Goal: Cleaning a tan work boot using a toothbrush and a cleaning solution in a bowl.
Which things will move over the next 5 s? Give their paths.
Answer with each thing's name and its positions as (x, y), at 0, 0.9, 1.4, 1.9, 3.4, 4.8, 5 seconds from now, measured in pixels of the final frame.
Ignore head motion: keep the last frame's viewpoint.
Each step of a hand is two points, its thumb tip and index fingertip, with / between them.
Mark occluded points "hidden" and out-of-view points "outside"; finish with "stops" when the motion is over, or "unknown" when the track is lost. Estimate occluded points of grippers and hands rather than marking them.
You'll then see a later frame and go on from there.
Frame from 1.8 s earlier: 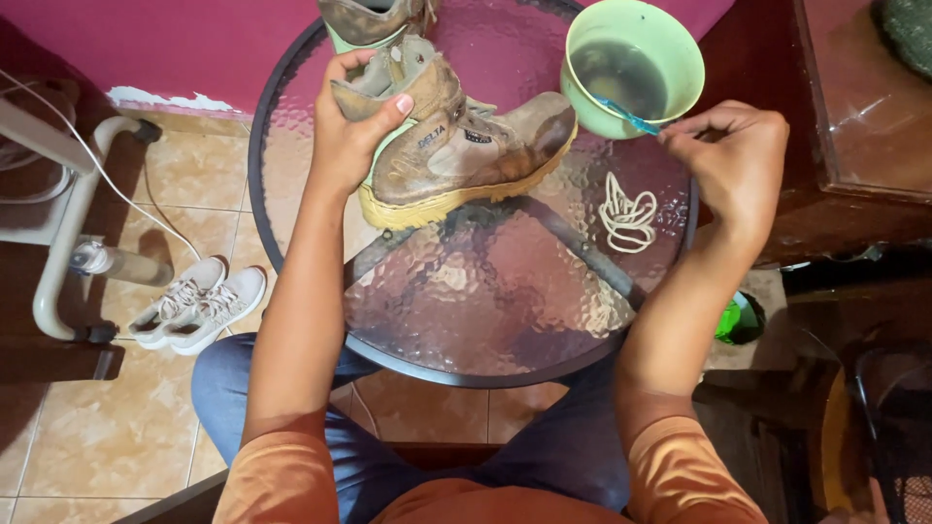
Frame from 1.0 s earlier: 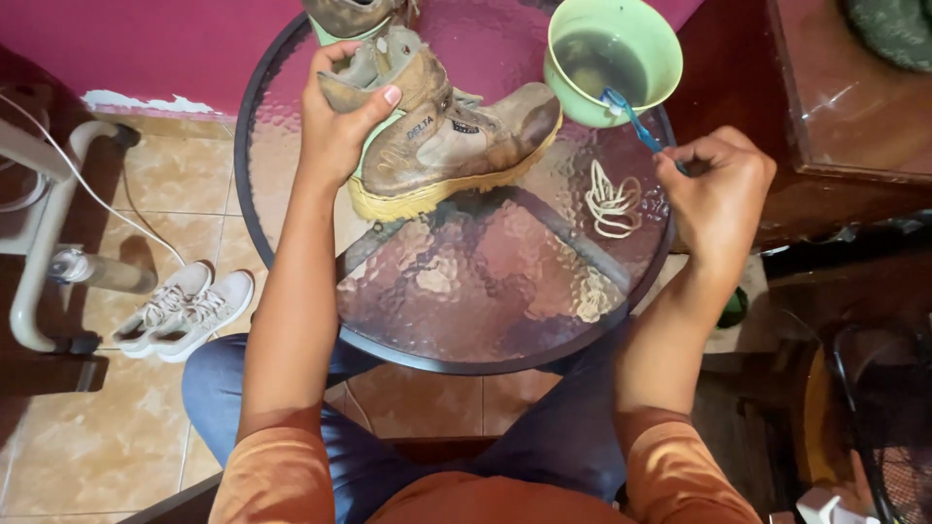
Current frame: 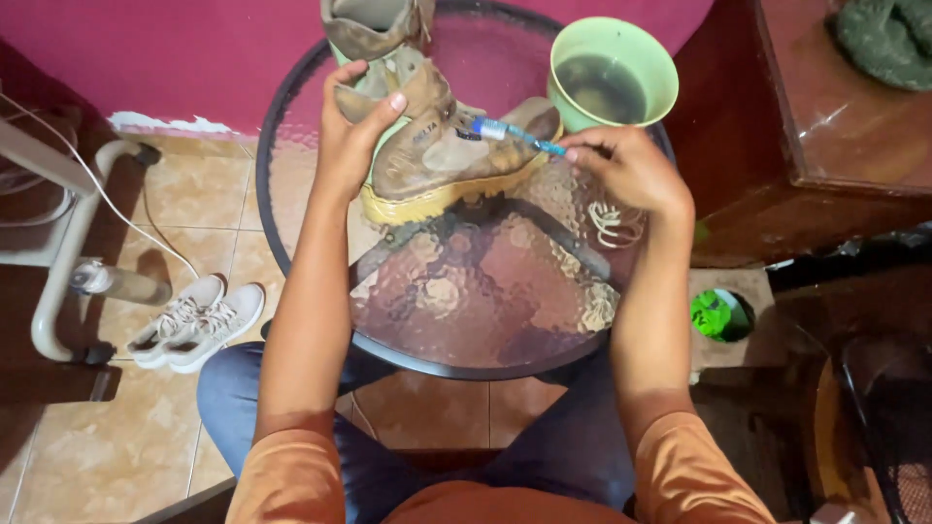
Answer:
tan work boot: (449, 146) (486, 188) (469, 178) (459, 162) (446, 141) stops
blue toothbrush: (530, 140) (592, 122) (544, 214) (498, 203) (508, 147) (513, 155) (504, 169)
left hand: (398, 101)/(364, 68) (472, 182)/(406, 117) (466, 131)/(421, 117) (447, 113)/(424, 94) (438, 86)/(406, 79) (436, 99)/(411, 79) (435, 101)/(412, 80)
right hand: (568, 152)/(556, 149) (601, 169)/(600, 156) (559, 256)/(558, 231) (511, 258)/(508, 225) (540, 193)/(517, 178) (538, 194)/(528, 177) (527, 206)/(520, 190)

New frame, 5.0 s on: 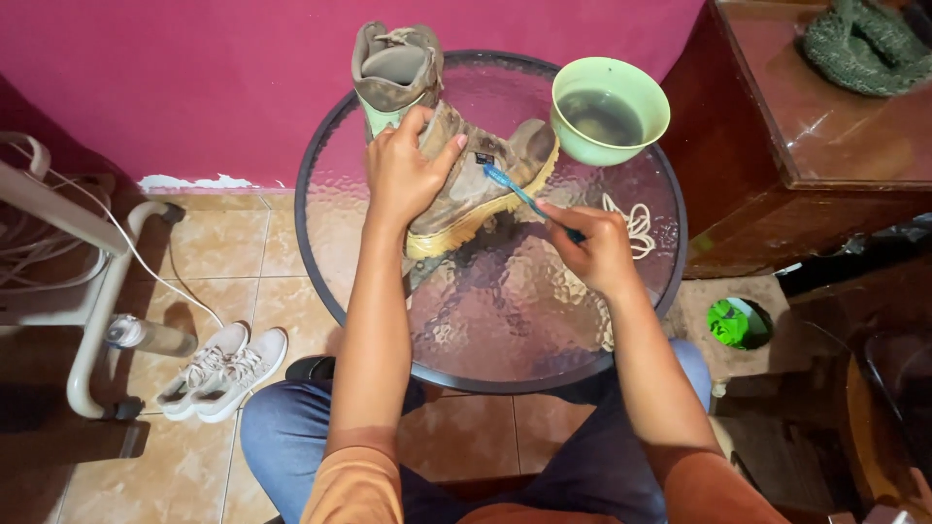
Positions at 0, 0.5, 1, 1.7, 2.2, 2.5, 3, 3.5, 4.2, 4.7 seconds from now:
tan work boot: (467, 178) (466, 177) (464, 177) (465, 178) (470, 187) (470, 184) (467, 186) (466, 193) (486, 197) (492, 198)
blue toothbrush: (524, 196) (534, 177) (524, 182) (503, 201) (519, 195) (530, 187) (519, 195) (546, 173) (531, 208) (543, 201)
left hand: (460, 142)/(439, 126) (459, 140)/(438, 125) (456, 142)/(436, 128) (456, 136)/(428, 126) (465, 140)/(434, 130) (471, 142)/(441, 134) (469, 145)/(441, 132) (480, 174)/(454, 156) (480, 190)/(477, 186) (492, 193)/(488, 182)
right hand: (548, 227)/(540, 214) (562, 213)/(548, 197) (552, 228)/(537, 208) (531, 228)/(515, 227) (543, 220)/(520, 224) (557, 222)/(534, 216) (542, 235)/(531, 208) (561, 211)/(553, 187) (546, 259)/(538, 233) (551, 235)/(546, 214)

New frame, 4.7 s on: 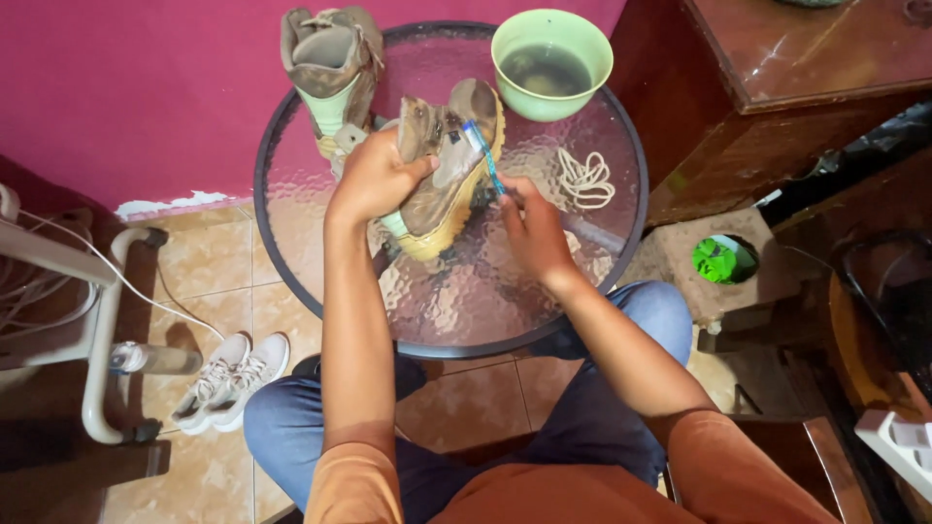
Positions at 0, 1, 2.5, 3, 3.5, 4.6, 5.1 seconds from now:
blue toothbrush: (489, 164) (476, 190) (495, 184) (480, 178) (474, 177) (441, 206) (447, 196)
left hand: (434, 164)/(431, 154) (438, 152)/(433, 158) (426, 152)/(426, 158) (427, 153)/(425, 159) (434, 131)/(384, 155) (423, 132)/(380, 156) (422, 130)/(382, 155)
right hand: (502, 197)/(495, 176) (495, 235)/(486, 215) (520, 197)/(507, 186) (492, 210)/(486, 185) (490, 213)/(483, 189) (479, 244)/(458, 220) (482, 236)/(460, 218)

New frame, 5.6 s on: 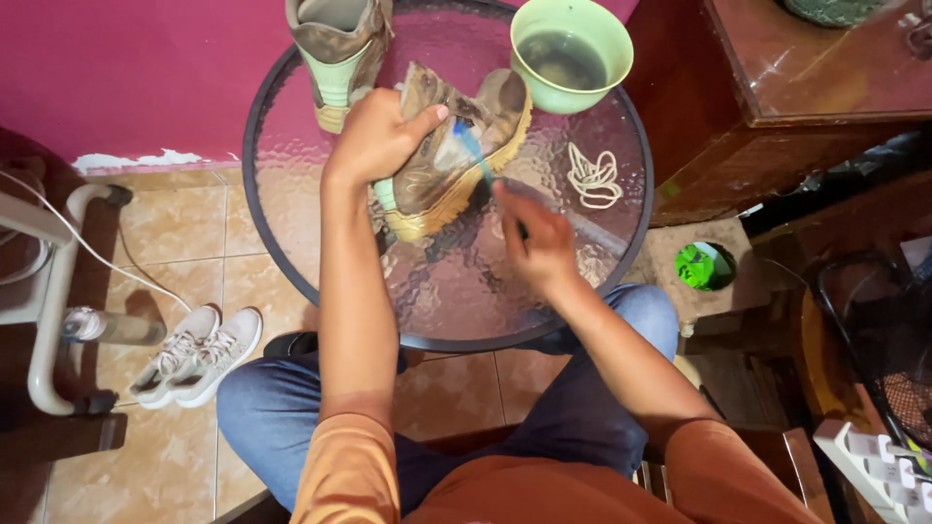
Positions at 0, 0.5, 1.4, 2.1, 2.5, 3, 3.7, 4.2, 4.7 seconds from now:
blue toothbrush: (484, 166) (507, 165) (485, 131) (467, 159) (478, 144) (481, 140) (488, 158) (511, 138) (478, 146)
left hand: (444, 109)/(399, 131) (470, 122)/(407, 137) (449, 119)/(378, 131) (455, 118)/(383, 131) (439, 109)/(387, 132) (428, 127)/(412, 116) (441, 132)/(430, 125) (438, 110)/(426, 129) (426, 103)/(395, 128)
right hand: (509, 213)/(498, 186) (538, 170)/(528, 158) (499, 124)/(507, 110) (480, 149)/(486, 146) (489, 138)/(500, 130) (496, 135)/(510, 127) (501, 154)/(510, 149) (524, 133)/(537, 128) (490, 135)/(496, 136)

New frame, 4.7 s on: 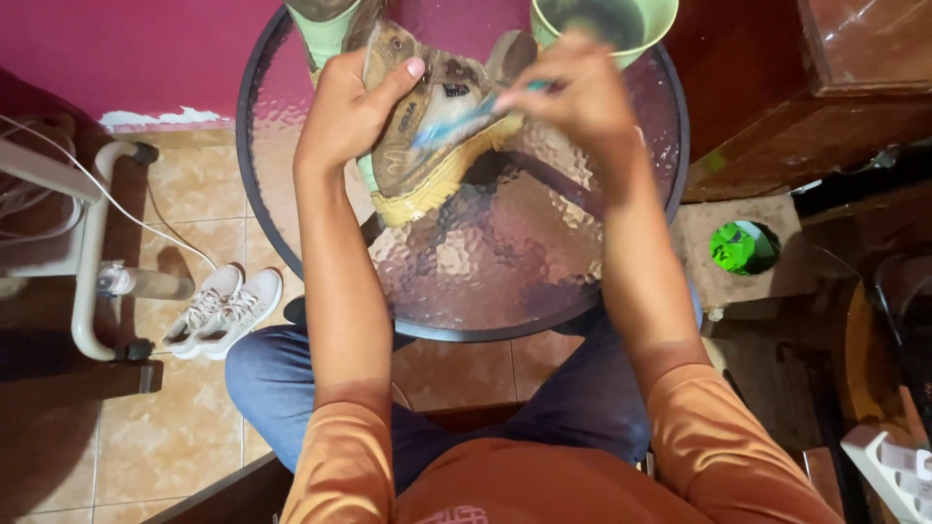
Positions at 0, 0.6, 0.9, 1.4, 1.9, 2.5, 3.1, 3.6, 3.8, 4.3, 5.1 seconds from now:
tan work boot: (438, 124) (437, 121) (439, 121) (441, 122) (441, 121) (441, 116) (458, 125) (466, 134) (468, 132) stops
blue toothbrush: (478, 114) (492, 98) (504, 91) (509, 106) (502, 97) (481, 118) (480, 100) (496, 108) (519, 87) (501, 106) (497, 107)
left hand: (417, 63)/(382, 93) (409, 59)/(375, 89) (410, 59)/(376, 89) (414, 59)/(370, 92) (415, 54)/(368, 92) (413, 53)/(380, 79) (453, 74)/(443, 68) (481, 91)/(470, 104) (475, 88)/(460, 83) (479, 94)/(464, 92) (484, 96)/(456, 99)
right hand: (491, 101)/(500, 102) (510, 84)/(517, 93) (524, 88)/(541, 87) (529, 102)/(544, 103) (517, 96)/(527, 95) (493, 110)/(511, 107) (487, 80)/(502, 51) (509, 92)/(524, 62) (528, 62)/(551, 42) (511, 92)/(525, 62) (504, 97)/(517, 64)

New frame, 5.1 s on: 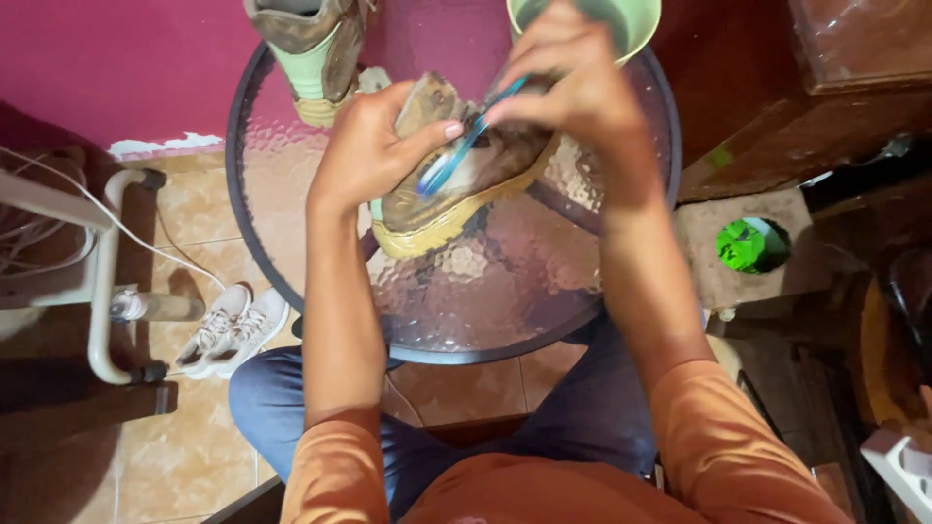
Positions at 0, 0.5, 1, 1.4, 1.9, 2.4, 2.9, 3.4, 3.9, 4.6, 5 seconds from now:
blue toothbrush: (473, 134) (507, 118) (484, 136) (512, 108) (485, 138) (489, 131) (477, 138) (460, 155) (520, 104) (609, 20) (635, 15)
left hand: (459, 125)/(432, 128) (455, 124)/(443, 115) (450, 121)/(445, 112) (457, 129)/(445, 125) (456, 130)/(446, 126) (438, 118)/(436, 106) (435, 115)/(431, 106) (432, 113)/(429, 107) (433, 113)/(433, 97) (431, 111)/(411, 122) (466, 136)/(432, 111)
right hand: (479, 123)/(491, 91) (513, 102)/(529, 79) (487, 120)/(502, 97) (520, 93)/(538, 72) (491, 123)/(504, 100) (494, 116)/(515, 94) (479, 129)/(505, 104) (460, 150)/(480, 119) (527, 89)/(551, 72) (615, 15)/(629, 18) (668, 25)/(670, 11)

